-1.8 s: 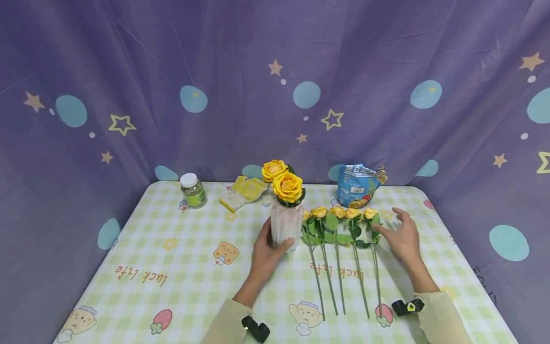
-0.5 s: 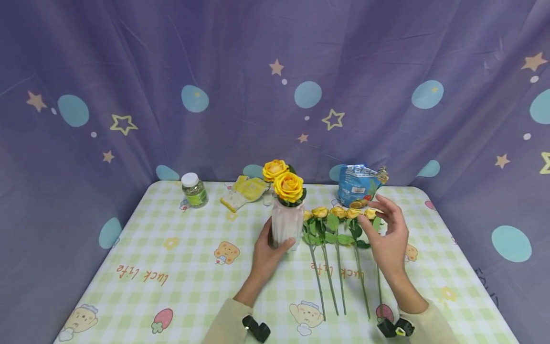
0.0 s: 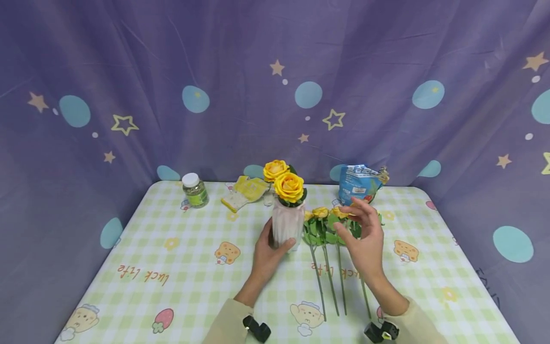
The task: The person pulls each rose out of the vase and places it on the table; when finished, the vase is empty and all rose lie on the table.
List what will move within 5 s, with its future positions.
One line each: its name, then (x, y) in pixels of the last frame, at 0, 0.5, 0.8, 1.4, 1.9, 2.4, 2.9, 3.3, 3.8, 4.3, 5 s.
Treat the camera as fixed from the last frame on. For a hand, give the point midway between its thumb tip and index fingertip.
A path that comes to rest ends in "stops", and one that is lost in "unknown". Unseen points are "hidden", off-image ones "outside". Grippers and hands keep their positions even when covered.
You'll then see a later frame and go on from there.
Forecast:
yellow rose with stem: (290, 187) (290, 187) (290, 187) (290, 187) (290, 187) (289, 188) (288, 187) (287, 186) (293, 184) (303, 178) (328, 165)
right hand: (339, 211) (320, 207) (314, 199) (299, 193) (293, 188) (288, 187) (285, 186) (284, 187) (288, 182) (297, 176) (320, 162)

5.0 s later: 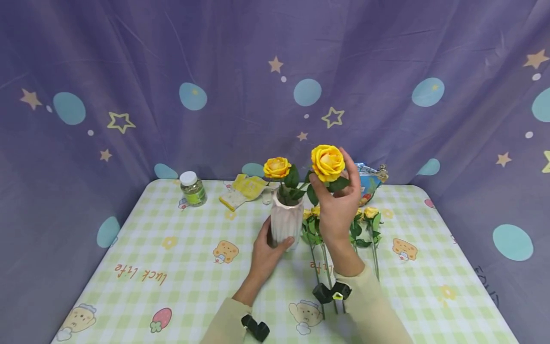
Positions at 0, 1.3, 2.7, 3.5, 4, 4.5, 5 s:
yellow rose with stem: (327, 163) (437, 145) (430, 167) (410, 181) (407, 190) (397, 199) (392, 208)
right hand: (319, 161) (404, 144) (411, 171) (406, 191) (404, 203) (396, 209) (393, 217)

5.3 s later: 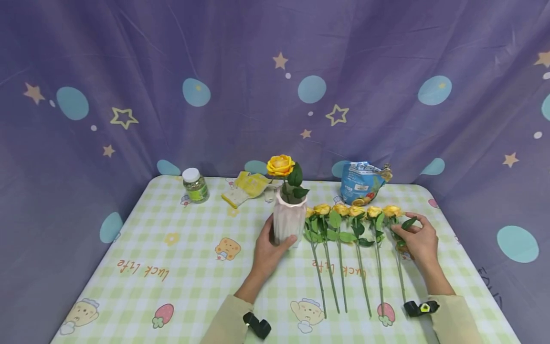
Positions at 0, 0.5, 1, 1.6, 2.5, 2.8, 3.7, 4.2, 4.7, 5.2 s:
right hand: (392, 220) (389, 223) (395, 220) (405, 212) (403, 200) (389, 201) (340, 201) (318, 197) (304, 186) (293, 179)

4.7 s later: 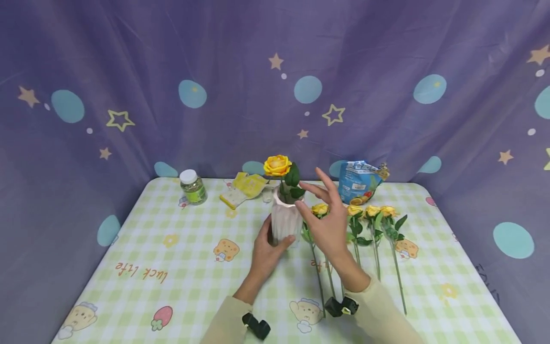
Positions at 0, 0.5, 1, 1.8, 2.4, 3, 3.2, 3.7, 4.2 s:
yellow rose with stem: (277, 166) (277, 166) (273, 171) (272, 173) (273, 172) (279, 165) (286, 160) (300, 151) (318, 139)
right hand: (301, 186) (290, 179) (282, 176) (276, 175) (276, 174) (283, 168) (289, 163) (301, 156) (316, 148)

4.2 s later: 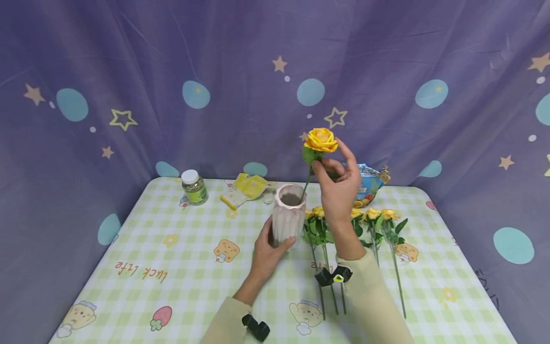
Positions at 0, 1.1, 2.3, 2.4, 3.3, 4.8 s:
yellow rose with stem: (321, 141) (389, 131) (448, 134) (451, 135) (432, 151) (419, 193)
right hand: (319, 150) (373, 143) (422, 146) (425, 147) (419, 165) (424, 200)

